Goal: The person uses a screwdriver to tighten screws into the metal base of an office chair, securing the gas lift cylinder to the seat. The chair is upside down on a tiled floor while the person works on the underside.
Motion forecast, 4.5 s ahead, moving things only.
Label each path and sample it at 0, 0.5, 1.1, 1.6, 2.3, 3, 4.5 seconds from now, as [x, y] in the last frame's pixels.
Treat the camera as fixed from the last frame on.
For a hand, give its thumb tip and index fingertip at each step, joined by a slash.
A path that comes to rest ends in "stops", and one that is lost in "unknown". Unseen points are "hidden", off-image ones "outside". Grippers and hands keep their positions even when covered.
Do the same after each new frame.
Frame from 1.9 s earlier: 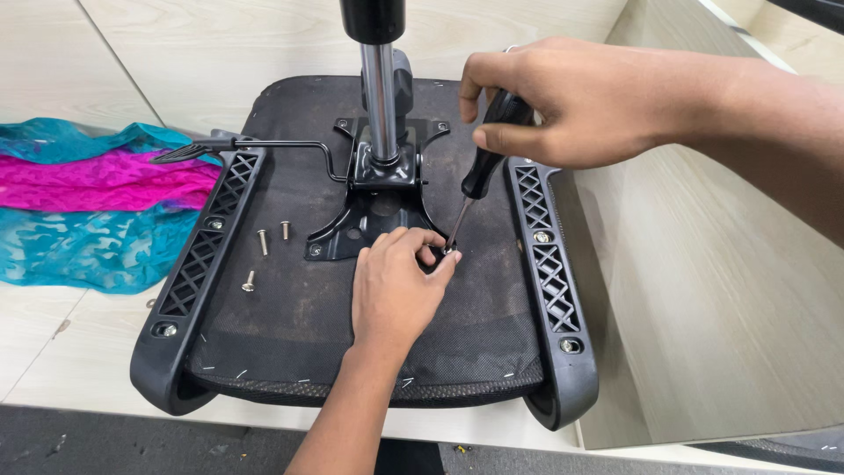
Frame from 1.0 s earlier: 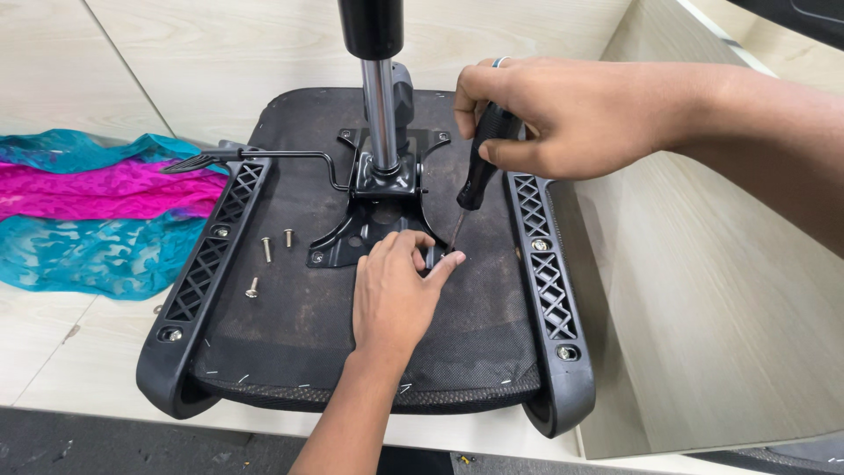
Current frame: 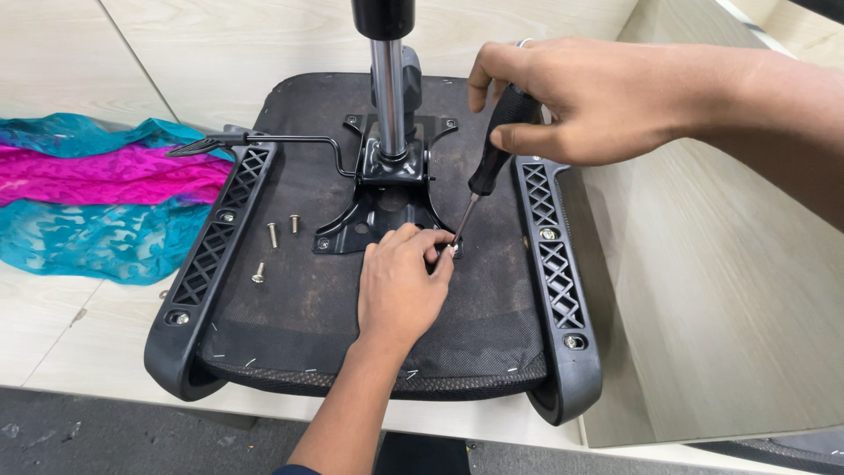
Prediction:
left hand: [451, 253]/[453, 244] [457, 252]/[448, 242] [451, 251]/[449, 239] [455, 252]/[451, 237] [435, 240]/[435, 220] [352, 221]/[336, 207] [282, 229]/[256, 210]
right hand: [491, 143]/[478, 99] [498, 136]/[484, 109] [501, 142]/[463, 95] [500, 146]/[465, 114] [507, 146]/[471, 105] [487, 133]/[477, 104] [480, 127]/[474, 103]

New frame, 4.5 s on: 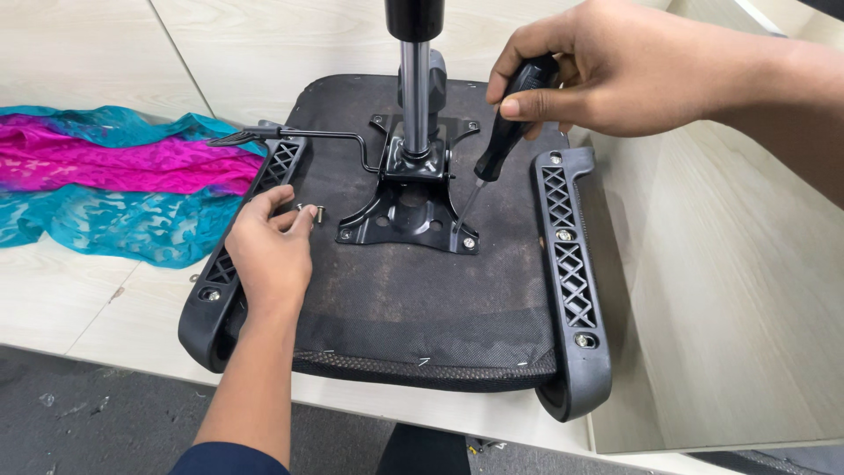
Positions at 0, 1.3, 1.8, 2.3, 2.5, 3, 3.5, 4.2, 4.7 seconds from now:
black-handled screwdriver: [497, 148] [508, 106] [514, 92] [509, 97] [511, 98] [507, 98] [503, 97] [488, 105] [474, 104]
silver screw: [299, 210] [327, 139] [335, 92] [354, 93] [354, 92] [366, 98] [363, 91] hidden hidden
left hand: [311, 209]/[288, 190] [347, 155]/[336, 138] [351, 102]/[346, 93] [361, 107]/[360, 97] [361, 101]/[359, 94] [372, 105]/[368, 106] [372, 104]/[376, 99] [383, 98]/[381, 98] [380, 104]/[382, 103]
right hand: [500, 114]/[496, 93] [513, 41]/[517, 31] [513, 30]/[519, 40] [511, 32]/[516, 53] [521, 34]/[523, 55] [515, 34]/[519, 57] [509, 35]/[515, 53] [492, 52]/[495, 61] [481, 64]/[484, 64]

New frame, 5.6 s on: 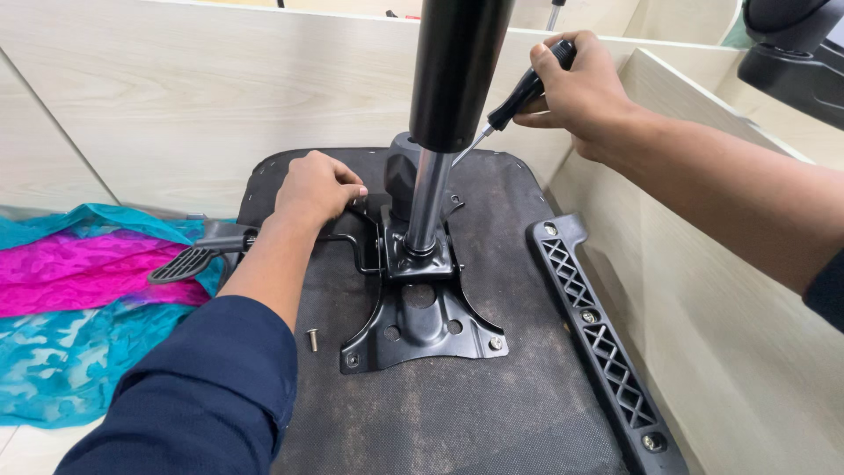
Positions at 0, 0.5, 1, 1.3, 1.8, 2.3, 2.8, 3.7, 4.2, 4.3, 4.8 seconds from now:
black-handled screwdriver: [504, 115] [497, 93] [436, 114] [406, 123] [373, 103] [361, 104] [358, 103] [350, 100] stops
right hand: [538, 49]/[548, 50] [521, 48]/[529, 51] [441, 93]/[481, 67] [425, 112]/[433, 98] [368, 29]/[386, 1] [344, 39]/[357, 11] [339, 37]/[351, 14] [332, 26]/outside [336, 52]/[328, 9] [327, 46]/outside [323, 47]/[318, 4]

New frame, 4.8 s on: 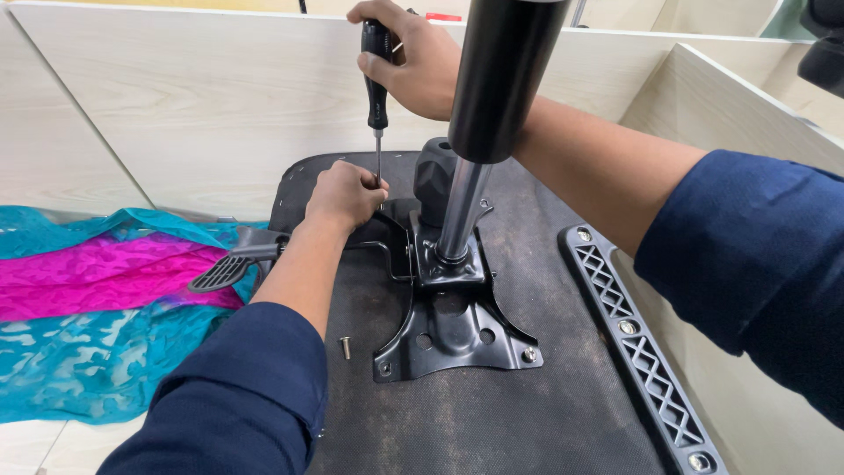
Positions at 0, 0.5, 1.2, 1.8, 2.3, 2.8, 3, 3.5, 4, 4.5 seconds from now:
right hand: [359, 56]/[355, 14] [362, 65]/[361, 39] [363, 50]/outside [349, 54]/[328, 11] [356, 54]/[329, 7] [348, 58]/[315, 14] [356, 71]/[337, 34] [356, 81]/[329, 35] [350, 88]/[330, 41] [346, 74]/[326, 30]

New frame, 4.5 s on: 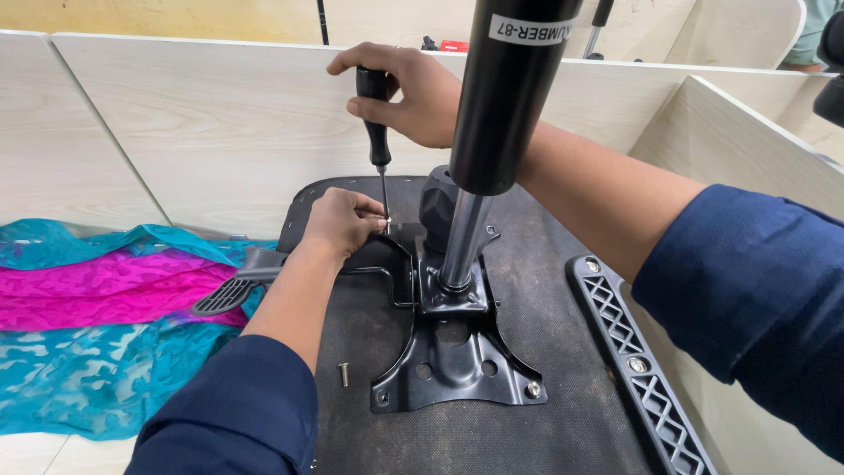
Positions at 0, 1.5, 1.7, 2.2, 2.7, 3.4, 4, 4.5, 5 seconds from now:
right hand: [350, 106]/[332, 65] [348, 103]/[320, 68] [362, 93]/[331, 46] [353, 99]/[330, 56] [369, 103]/[348, 66] [358, 93]/[321, 45] [369, 112]/[350, 82] [380, 94]/[346, 60] [358, 93]/[319, 44]

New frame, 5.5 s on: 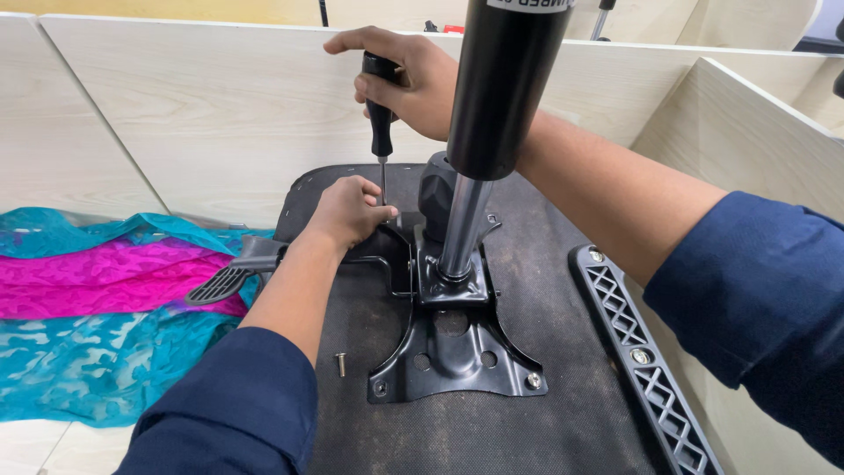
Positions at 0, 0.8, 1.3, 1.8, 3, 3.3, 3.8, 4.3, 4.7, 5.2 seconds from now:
left hand: [394, 214]/[376, 196] [385, 216]/[382, 205] [382, 212]/[388, 202] [391, 220]/[382, 192] [397, 223]/[385, 199] [403, 226]/[390, 197] [393, 214]/[382, 195] [383, 213]/[378, 199] [387, 215]/[388, 198] [393, 223]/[392, 204]
right hand: [359, 82]/[334, 46] [358, 85]/[336, 53] [372, 98]/[355, 61] [368, 86]/[339, 29] [363, 97]/[343, 57] [354, 101]/[332, 69] [362, 93]/[341, 61] [360, 81]/[332, 39] [352, 95]/[326, 63] [369, 96]/[352, 72]

